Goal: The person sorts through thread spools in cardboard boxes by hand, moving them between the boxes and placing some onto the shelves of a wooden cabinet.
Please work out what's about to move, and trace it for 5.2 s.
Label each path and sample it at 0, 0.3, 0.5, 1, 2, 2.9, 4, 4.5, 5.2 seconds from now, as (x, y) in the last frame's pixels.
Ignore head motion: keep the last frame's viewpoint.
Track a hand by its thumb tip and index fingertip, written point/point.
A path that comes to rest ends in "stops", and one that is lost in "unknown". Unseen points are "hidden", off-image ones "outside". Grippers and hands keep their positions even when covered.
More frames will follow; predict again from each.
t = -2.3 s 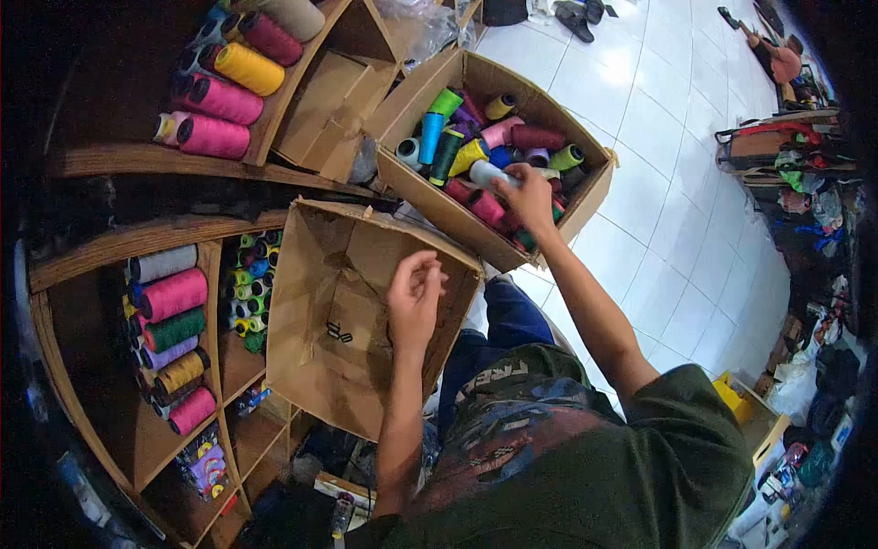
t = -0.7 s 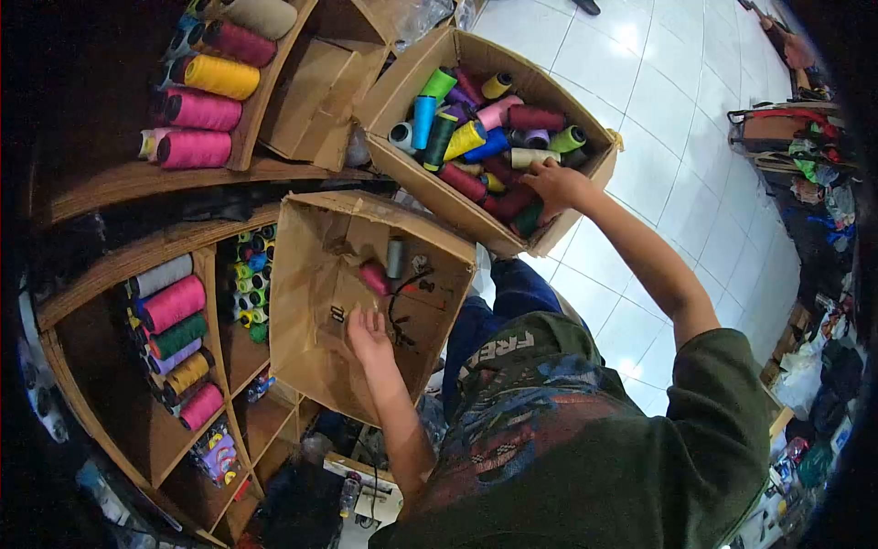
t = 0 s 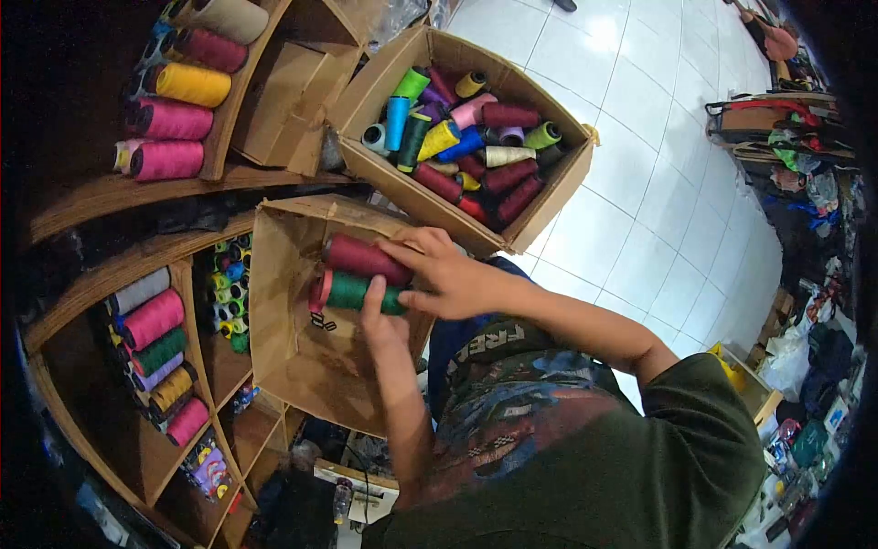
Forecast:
green and maroon pair of thread spools: (365, 274) (352, 301) (369, 284) (377, 286) (397, 290) stops
pair of maroon thread spools: (514, 188) (503, 196) (503, 195) (472, 192) (348, 276) stops
mauve thread spool: (510, 136) (510, 136) (510, 136) (510, 136) (508, 131) (381, 272) (414, 274) stops
dark green and yellow pair of thread spools: (425, 140) (425, 140) (425, 140) (425, 140) (425, 140) (425, 140) (425, 140) (479, 156) (526, 165)
left hand: (375, 275)/(365, 251) (358, 291)/(356, 291) (354, 295)/(357, 296) (364, 274)/(352, 249) (344, 298)/(334, 301) (375, 297)/(378, 290) (398, 138)/(384, 123) (416, 137)/(391, 124) (428, 125)/(403, 121)
right hand: (405, 300)/(389, 246) (517, 205)/(493, 162) (525, 209)/(494, 170) (475, 199)/(467, 169) (505, 156)/(496, 135) (395, 317)/(396, 298) (435, 159)/(430, 118) (488, 167)/(500, 138) (548, 175)/(549, 147)

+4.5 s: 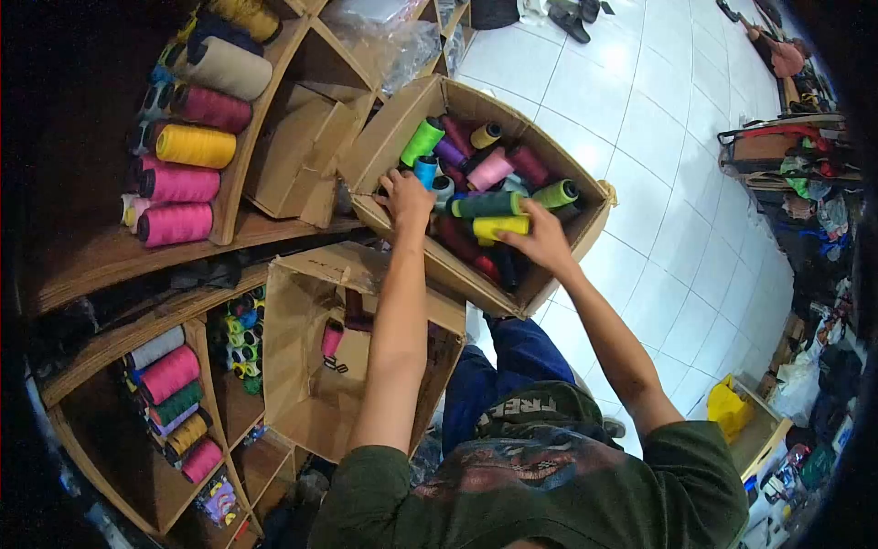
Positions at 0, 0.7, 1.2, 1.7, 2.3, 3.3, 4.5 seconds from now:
bright cyan thread spool: (425, 172) (424, 165) (356, 368) (390, 370) stops
dark green and yellow pair of thread spools: (494, 215) (547, 235) (393, 347) (427, 362) stops
light grey thread spool: hidden hidden (440, 201) (440, 201) (442, 187) (448, 195) (350, 382)
maroon and royal blue pair of thread spools: (464, 223) (464, 223) (464, 223) (461, 218) (470, 216) (513, 265) (371, 380)
left hand: (431, 193)/(405, 179) (442, 186)/(416, 179) (371, 371)/(364, 372) (360, 356)/(363, 359) (443, 193)/(426, 178) (456, 206)/(429, 196) (367, 386)/(342, 378)
right hand: (503, 235)/(516, 202) (564, 259)/(566, 224) (403, 374)/(388, 360) (435, 248)/(441, 215) (452, 235)/(469, 195) (527, 230)/(512, 221) (386, 416)/(375, 357)

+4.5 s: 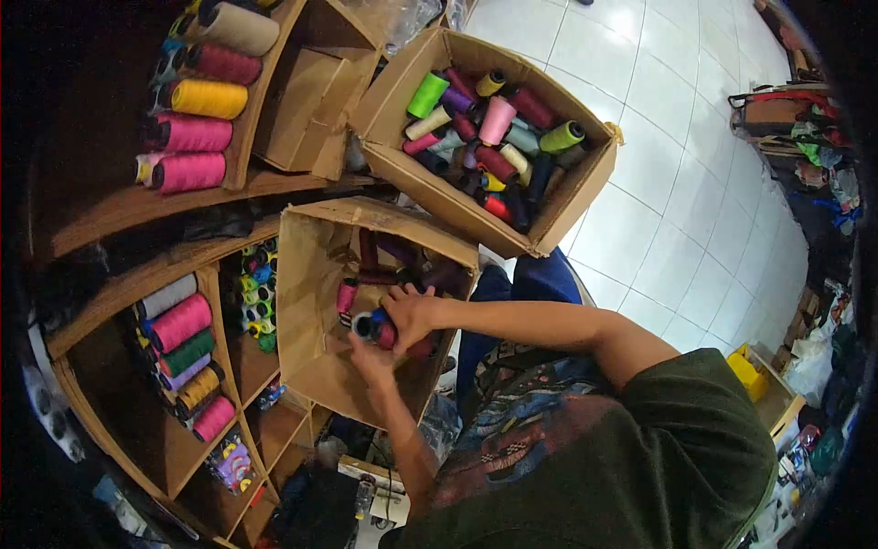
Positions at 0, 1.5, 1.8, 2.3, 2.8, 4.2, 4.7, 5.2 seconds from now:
light grey thread spool: (364, 327) (412, 296) (412, 296) hidden hidden hidden hidden hidden
lime and grey pair of thread spools: (562, 140) (563, 142) (561, 121) (430, 188) (410, 323) hidden hidden (431, 285)
navy thread spool: (539, 178) (537, 176) (524, 176) (333, 212) (402, 346) hidden hidden hidden
maroon, cream and pale blue bunch of thread spools: (512, 156) (512, 156) (512, 156) (512, 156) (512, 156) (503, 173) (492, 178) (371, 328)
left hand: (380, 331)/(355, 324) (547, 194)/(509, 166) (537, 193)/(498, 159) (375, 209)/(340, 193) (413, 344)/(402, 334) (499, 159)/(484, 163) (486, 160)/(475, 158) (368, 343)/(344, 327)
right hand: (399, 357)/(388, 299) (557, 149)/(561, 137) (587, 132)/(591, 113) (448, 221)/(439, 190) (429, 331)/(413, 310) (514, 181)/(525, 161) (505, 183)/(514, 153) (393, 354)/(389, 288)

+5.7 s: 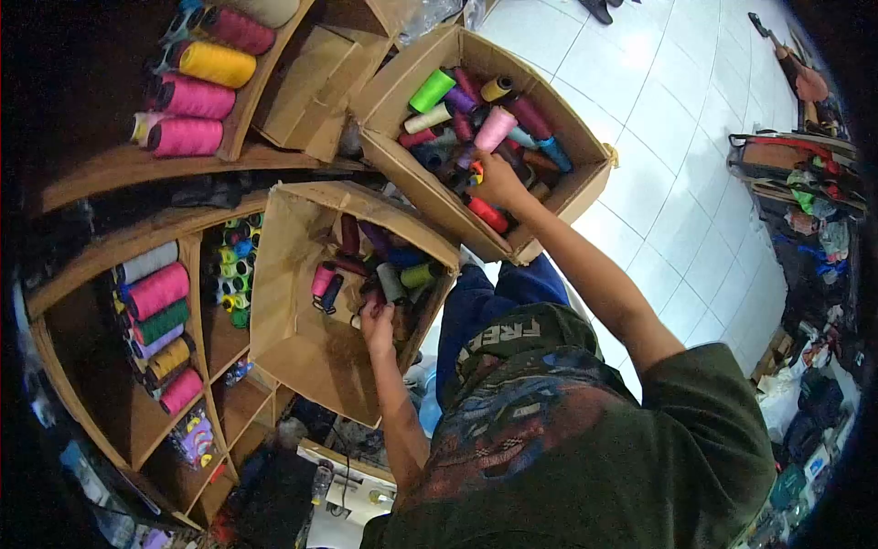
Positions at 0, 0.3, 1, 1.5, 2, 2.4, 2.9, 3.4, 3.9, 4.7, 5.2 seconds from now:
red and yellow pair of thread spools: (483, 194) (491, 212) (493, 217) (435, 259) (349, 328) (335, 287) (335, 303) stops
light pink thread spool: (494, 129) (494, 129) (494, 129) (494, 129) (488, 136) (485, 145) (406, 235) (346, 309) (369, 302) (378, 311) (376, 342)
left hand: (388, 302)/(377, 298) (370, 282)/(354, 278) (419, 203)/(407, 187) (451, 266)/(431, 206) (319, 311)/(334, 300) (323, 285)/(311, 279) (378, 279)/(342, 227) (305, 319)/(295, 303) (316, 290)/(339, 286) (359, 350)/(302, 292) (352, 384)/(295, 323)
right hand: (467, 188)/(472, 160) (482, 211)/(473, 177) (480, 205)/(481, 191) (432, 236)/(409, 181) (499, 128)/(483, 110) (508, 152)/(494, 122) (448, 246)/(425, 208) (389, 318)/(347, 314) (402, 313)/(366, 306) (354, 310)/(347, 293) (354, 338)/(342, 323)

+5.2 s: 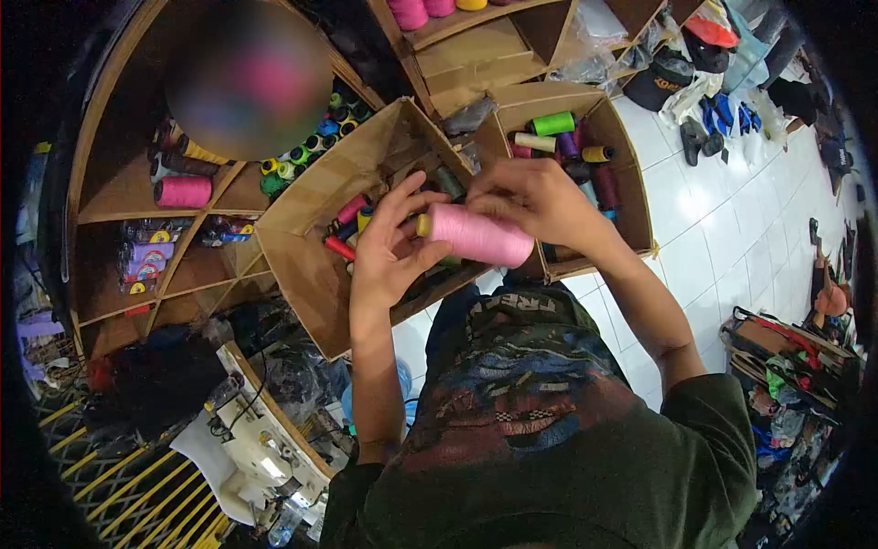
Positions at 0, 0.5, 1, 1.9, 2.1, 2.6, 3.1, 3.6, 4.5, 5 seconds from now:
light pink thread spool: (479, 236) (462, 268) (450, 216) (398, 123) (400, 125) (442, 226) (400, 178) (417, 186) (431, 158) (408, 153)
left hand: (453, 248)/(420, 176) (422, 293)/(390, 183) (441, 232)/(409, 168) (374, 172)/(334, 139) (372, 175)/(330, 143) (399, 239)/(394, 183) (394, 217)/(380, 184) (390, 200)/(366, 150) (412, 167)/(406, 117) (405, 128)/(390, 141)
right hand: (483, 213)/(479, 196) (504, 158)/(505, 150) (472, 169)/(461, 172) (464, 189)/(460, 187) (423, 171)/(421, 146) (451, 168)/(448, 162) (424, 183)/(420, 113) (412, 211)/(395, 173) (433, 193)/(410, 151) (415, 189)/(373, 108)

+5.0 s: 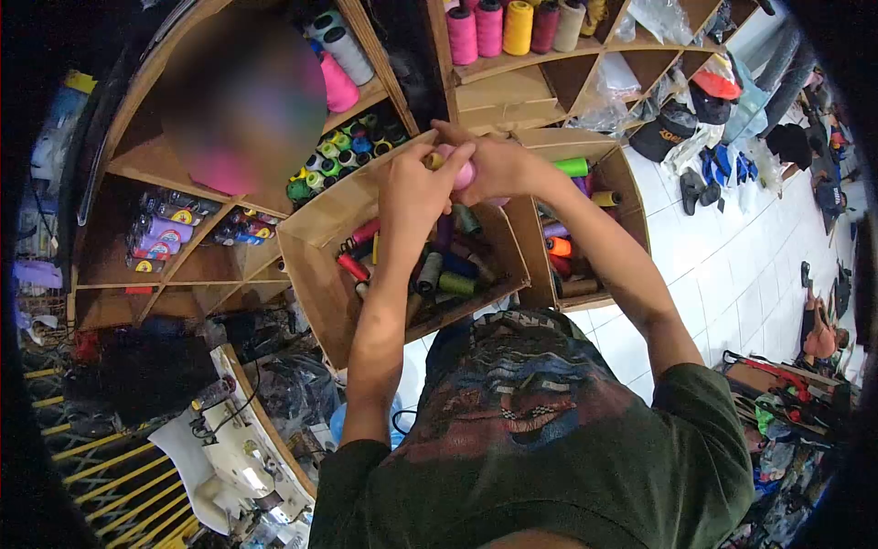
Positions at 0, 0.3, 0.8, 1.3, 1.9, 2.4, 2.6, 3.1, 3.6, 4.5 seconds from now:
light pink thread spool: (460, 173) (439, 178) (432, 234) (472, 222) stops
neon orange thread spool: (558, 247) (558, 247) (558, 247) (556, 245) (578, 223) (441, 218) (454, 182) stops
dark brown thread spool: hidden hidden hidden hidden hidden (569, 262) (569, 253) (508, 184) hidden hidden
neon green thread spool: (571, 166) (571, 166) (571, 166) (571, 166) (571, 166) (571, 166) (571, 166) (573, 162) (571, 159) (548, 181)
left hand: (469, 149)/(446, 159) (431, 138)/(422, 177) (413, 230)/(413, 240) (429, 249)/(428, 245) (579, 229)/(573, 200) (455, 230)/(438, 229) (485, 212)/(473, 203) (496, 194)/(495, 191) (479, 216)/(473, 209) (476, 232)/(472, 224)
right hand: (465, 205)/(434, 127) (435, 193)/(437, 112) (583, 239)/(592, 233) (555, 254)/(553, 233) (609, 208)/(601, 198) (564, 251)/(574, 252) (567, 235)/(563, 246) (560, 161)/(571, 156) (574, 184)/(576, 176) (552, 207)/(560, 183)

